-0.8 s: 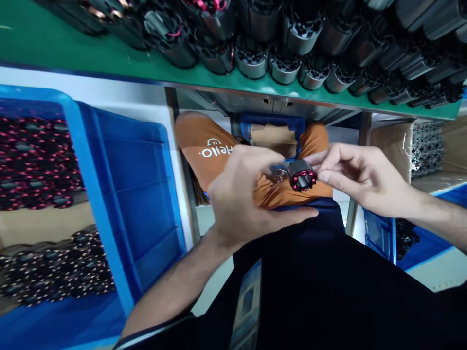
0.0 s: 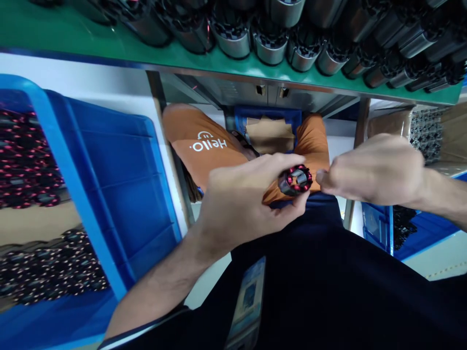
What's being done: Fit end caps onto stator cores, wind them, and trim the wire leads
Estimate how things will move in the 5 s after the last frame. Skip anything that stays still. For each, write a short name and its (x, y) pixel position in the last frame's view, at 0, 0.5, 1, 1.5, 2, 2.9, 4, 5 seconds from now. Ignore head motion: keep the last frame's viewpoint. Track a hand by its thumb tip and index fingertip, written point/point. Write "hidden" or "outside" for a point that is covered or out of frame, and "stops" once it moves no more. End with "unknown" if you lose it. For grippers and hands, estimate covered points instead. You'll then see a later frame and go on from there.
stator core with red windings: (296, 181) (309, 186) (302, 179) (295, 177) hidden hidden hidden hidden
stator core with red windings: hidden hidden hidden hidden hidden hidden (317, 153) (303, 163)
left hand: (306, 190)/(317, 175) (307, 188)/(317, 175) (304, 187)/(319, 185) (299, 181)/(315, 182) outside outside unknown
right hand: (306, 196)/(326, 195) (311, 200)/(332, 197) (314, 198)/(333, 199) (317, 202)/(334, 199) unknown

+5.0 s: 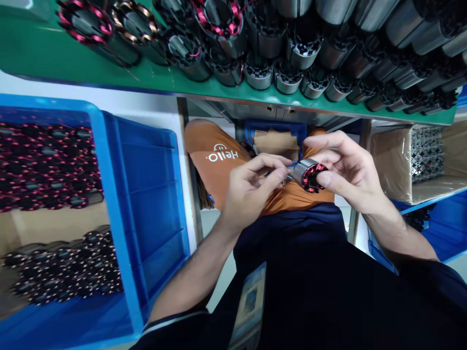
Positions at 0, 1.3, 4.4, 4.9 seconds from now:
stator core with red windings: (310, 175) (286, 174) (314, 195) (305, 190)
left hand: (286, 166)/(283, 173) (323, 183)/(298, 153) (309, 203)/(335, 196) (304, 195)/(320, 194)
right hand: (306, 184)/(302, 146) (307, 169)/(306, 167) (319, 221)/(336, 212) (327, 218)/(349, 215)

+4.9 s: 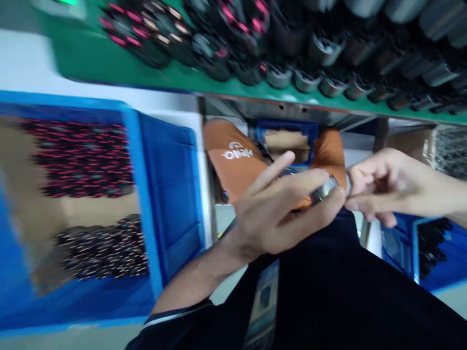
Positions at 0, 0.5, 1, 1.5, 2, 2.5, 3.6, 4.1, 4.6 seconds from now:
stator core with red windings: (325, 190) (174, 75) (176, 50) stops
stator core with copper windings: hidden outside outside hidden (348, 152) (352, 149) (329, 174) (324, 183) (310, 180)
left hand: (322, 194)/(340, 193) (197, 92)/(182, 86) outside unknown
right hand: (345, 218)/(368, 217) (340, 188)/(351, 194) (327, 199)/(332, 201) (337, 189)/(340, 196) (356, 150)/(324, 132) (361, 150)/(335, 130) (320, 195)/(326, 139) (320, 196)/(311, 140) (368, 158)/(359, 155)

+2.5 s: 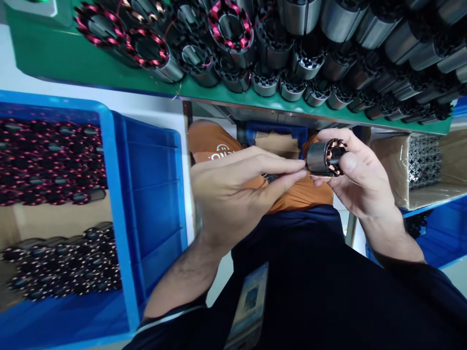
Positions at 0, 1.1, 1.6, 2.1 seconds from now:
stator core with copper windings: (326, 157) (308, 179) (304, 188) (291, 185)
left hand: (307, 173)/(316, 167) (306, 175)/(302, 180) (315, 207)/(308, 170) (316, 197)/(295, 171)
right hand: (333, 158)/(314, 139) (302, 199)/(306, 147) (302, 200)/(293, 147) (342, 165)/(335, 162)

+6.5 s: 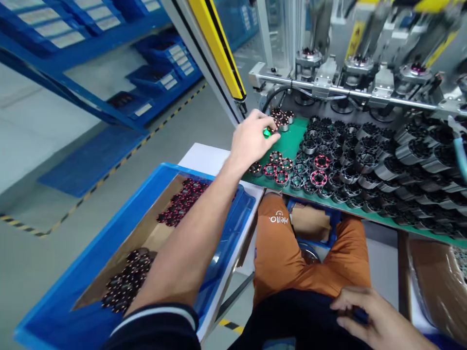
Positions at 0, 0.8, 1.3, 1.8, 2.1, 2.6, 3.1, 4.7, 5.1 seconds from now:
stator core with copper windings: (271, 125) (347, 271) (352, 267) (348, 274) (348, 271) (350, 274) (351, 279) (335, 268) (334, 263)
right hand: (340, 319)/(335, 319) (348, 265)/(335, 250) (349, 274)/(345, 240) (345, 299)/(346, 250) (346, 301)/(347, 253) (352, 295)/(352, 255) (349, 286)/(344, 243) (362, 286)/(362, 255) (346, 278)/(349, 270)

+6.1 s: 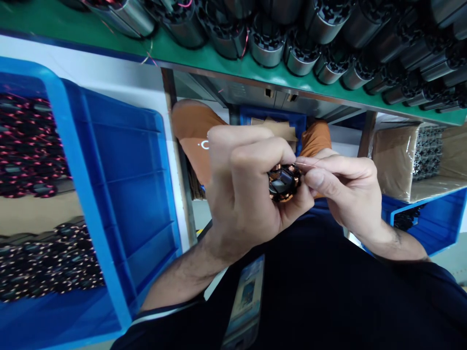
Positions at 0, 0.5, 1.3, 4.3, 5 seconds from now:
stator core with copper windings: (284, 182) (277, 182) (294, 195) (316, 201) (320, 193)
left hand: (320, 183)/(276, 185) (311, 179)/(291, 173) (316, 189)/(307, 184) (328, 211)/(331, 183) (308, 203)/(318, 214)
right hand: (295, 180)/(298, 162) (308, 176)/(308, 156) (303, 190)/(304, 183) (344, 236)/(394, 215) (357, 263)/(343, 211)

